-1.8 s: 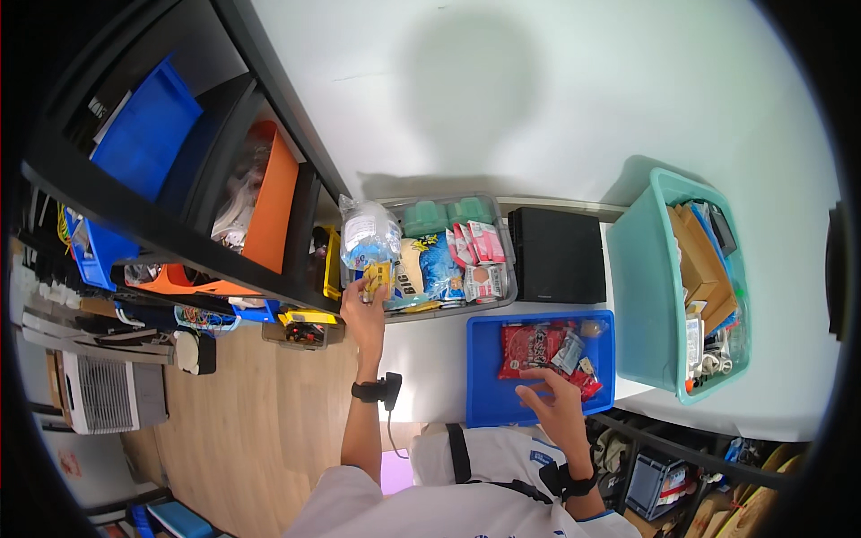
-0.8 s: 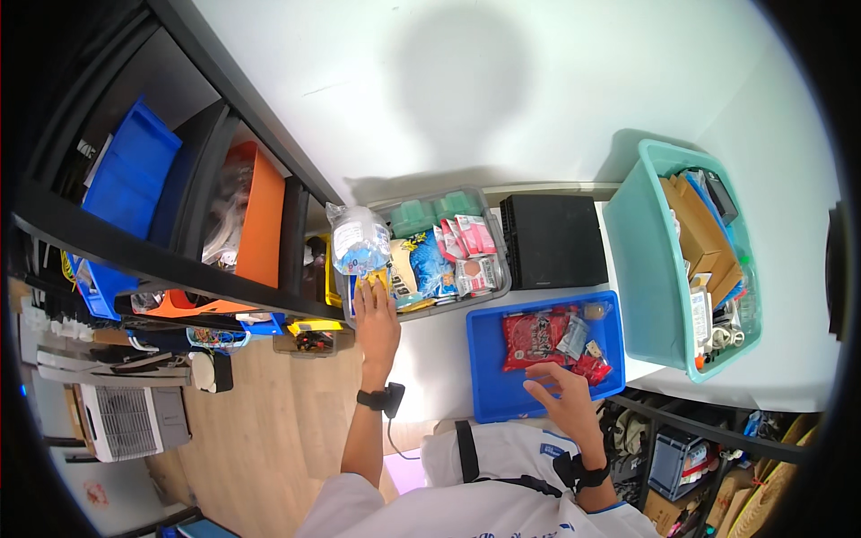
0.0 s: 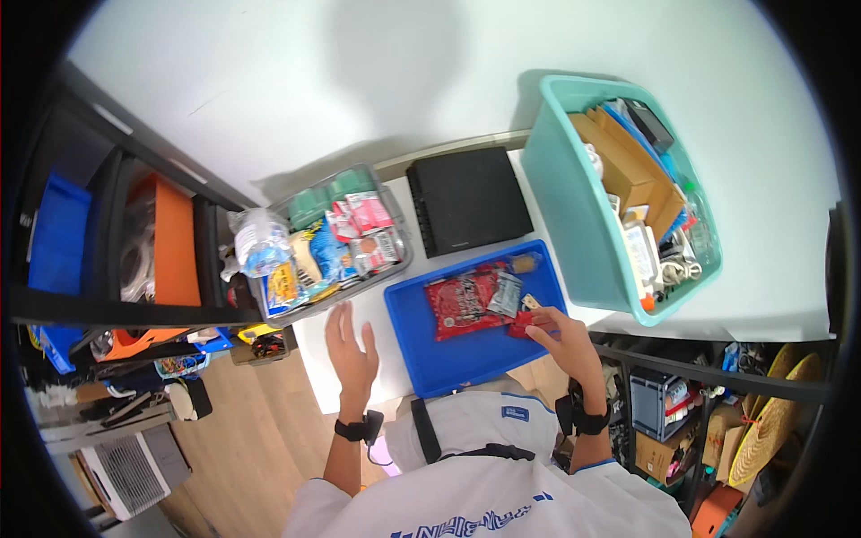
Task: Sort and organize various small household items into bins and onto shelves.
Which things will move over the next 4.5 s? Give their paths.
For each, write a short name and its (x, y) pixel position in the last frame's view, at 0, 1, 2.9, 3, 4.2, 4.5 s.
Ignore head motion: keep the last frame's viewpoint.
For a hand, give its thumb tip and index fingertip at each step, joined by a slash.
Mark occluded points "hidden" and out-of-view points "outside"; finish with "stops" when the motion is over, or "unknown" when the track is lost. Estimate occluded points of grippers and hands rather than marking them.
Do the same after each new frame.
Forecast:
gray translucent storage bin of snacks: (327, 243) (327, 243) (331, 247) (331, 247) (401, 388) (476, 434)
left hand: (365, 322)/(347, 300) (404, 349)/(393, 343) (262, 271)/(269, 264) (262, 272)/(269, 266) (261, 319)/(269, 304) (336, 322)/(347, 307)
right hand: (529, 327)/(535, 310) (542, 328)/(544, 316) (396, 194)/(407, 208) (396, 194)/(407, 209) (504, 363)/(498, 367) (554, 467)/(535, 459)

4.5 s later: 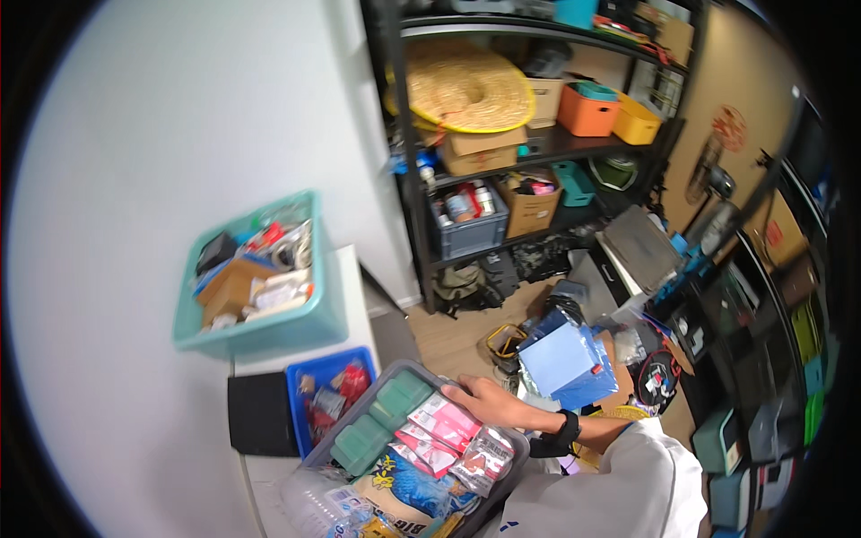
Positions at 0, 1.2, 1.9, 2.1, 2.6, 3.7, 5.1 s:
gray translucent storage bin of snacks: (404, 460) (566, 321) (486, 404) (466, 439) outside outside hidden
left hand: outside/(320, 532) (481, 294)/(488, 293) (412, 473)/(420, 470) (413, 519)/(414, 510) outside outside (531, 192)/(528, 184)
right hand: (445, 385)/(455, 394) (638, 327)/(629, 344) (526, 308)/(529, 323) (486, 336)/(490, 348) (381, 484)/(398, 475) (355, 503)/(367, 493) (584, 253)/(583, 260)

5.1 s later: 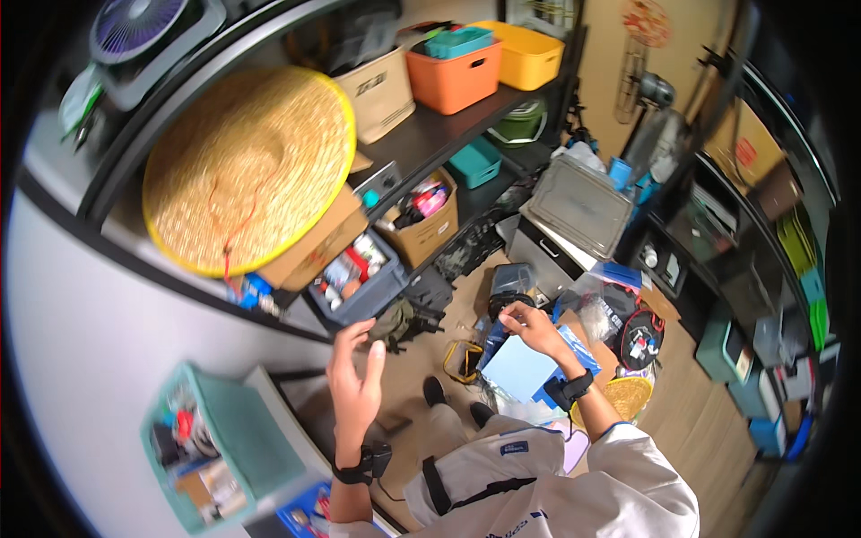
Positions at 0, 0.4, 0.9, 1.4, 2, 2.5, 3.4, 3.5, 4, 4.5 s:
yellow plastic tub: (522, 55) (522, 55) (522, 55) (522, 55) (515, 51) (546, 72) (567, 333) (556, 342) (519, 375) (533, 440)
left hand: (376, 342)/(369, 323) (419, 235)/(415, 223) (463, 189)/(458, 174) (488, 151)/(481, 131) (472, 180)/(465, 158) (479, 201)/(476, 180) (518, 260)/(510, 250) (508, 276)/(505, 265) (480, 304)/(477, 305) (532, 344)/(527, 345)
right hand: (501, 314)/(504, 314) (560, 284)/(563, 285) (606, 242)/(610, 243) (548, 128)/(560, 120) (530, 86)/(540, 65) (558, 109)/(559, 102) (543, 417)/(552, 416) (533, 430)/(540, 428) (486, 448)/(489, 445) (484, 494)/(490, 495)

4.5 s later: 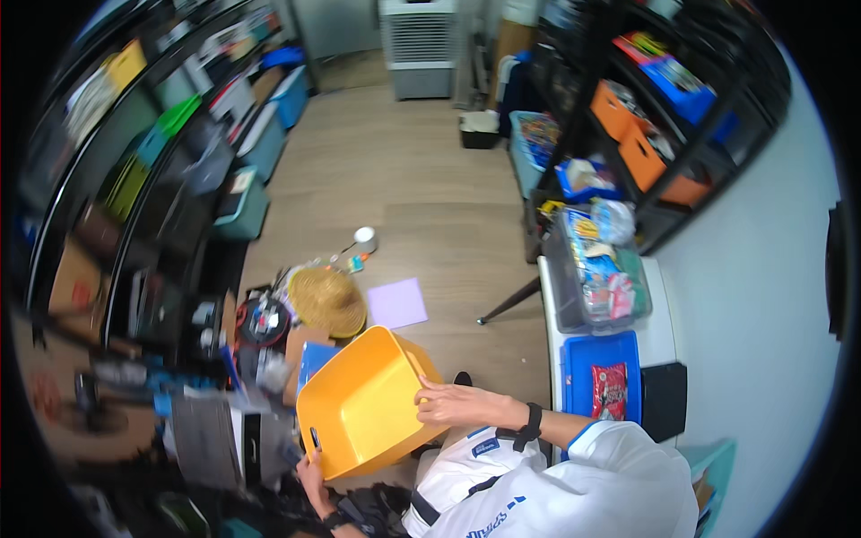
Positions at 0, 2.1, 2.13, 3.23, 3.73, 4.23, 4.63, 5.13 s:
gray translucent storage bin of snacks: (596, 269) (596, 269) (596, 269) (596, 269) (593, 277) (600, 275) (593, 270) (591, 286)
yellow plastic tub: (370, 402) (709, 291) (705, 292) (662, 306) stops
left hand: (314, 445)/(320, 444) (650, 215)/(651, 212) (648, 214)/(647, 213) (572, 210)/(564, 223) (576, 220)/(571, 230) (580, 221)/(574, 231) (574, 209)/(571, 214) (599, 197)/(598, 200)
right hand: (437, 414)/(433, 410) (690, 364)/(692, 361) (689, 362)/(691, 359) (616, 357)/(600, 358) (607, 359)/(587, 359) (617, 341)/(594, 347) (613, 332)/(590, 339) (601, 365)/(575, 360)

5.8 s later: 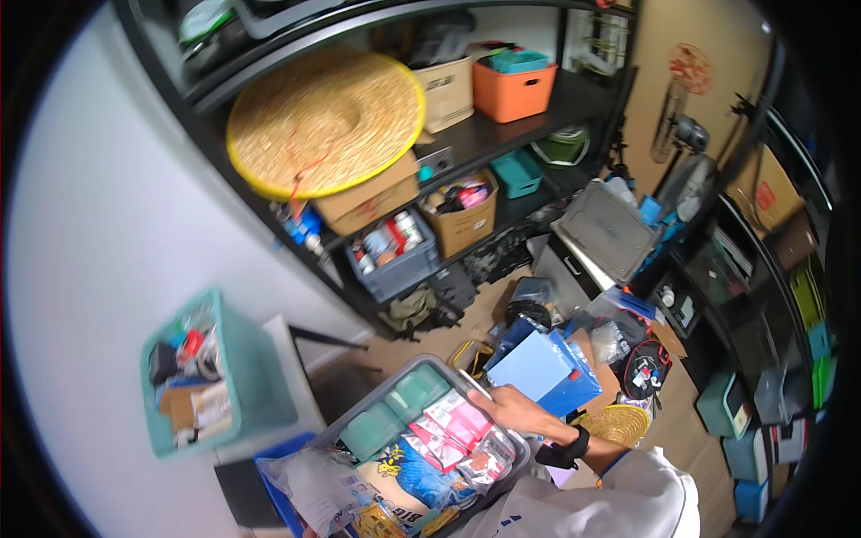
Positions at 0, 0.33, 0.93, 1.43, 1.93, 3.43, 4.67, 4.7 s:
gray translucent storage bin of snacks: (408, 455) (463, 393) (489, 361) (548, 421) (574, 391) (617, 104) (616, 92) (615, 90)
left hand: (321, 517)/(327, 512) (341, 402)/(348, 405) (416, 316)/(407, 328) (506, 366)/(483, 376) (544, 329)/(527, 343) (583, 88)/(584, 92) (603, 127)/(611, 109) (601, 124)/(611, 108)
right hand: (469, 390)/(488, 412) (556, 368)/(555, 398) (585, 411)/(566, 439) (621, 490)/(600, 500) (629, 478)/(613, 484) (672, 159)/(666, 164) (671, 148)/(665, 156) (670, 147)/(665, 155)

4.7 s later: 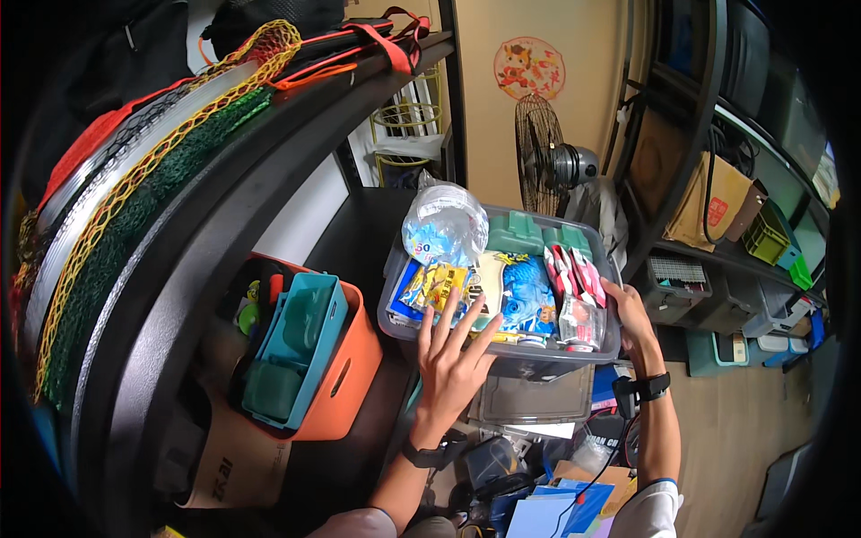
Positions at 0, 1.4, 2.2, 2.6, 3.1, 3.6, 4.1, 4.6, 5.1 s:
gray translucent storage bin of snacks: (500, 284) (388, 200) (391, 180) (395, 175) (390, 172) (390, 184) stops
left hand: (491, 350)/(501, 318) (456, 249)/(379, 239) (436, 209)/(382, 203) (430, 206)/(379, 197) (444, 210)/(378, 197) (497, 291)/(456, 265) (497, 386)/(472, 349) (541, 485)/(522, 441) outside
right hand: (603, 273)/(598, 291) (467, 231)/(485, 217) (421, 226)/(441, 191) (419, 231)/(437, 191) (459, 265)/(468, 222) (513, 297)/(525, 256) (574, 408)/(589, 362) (650, 487)/(668, 454) outside/(666, 534)

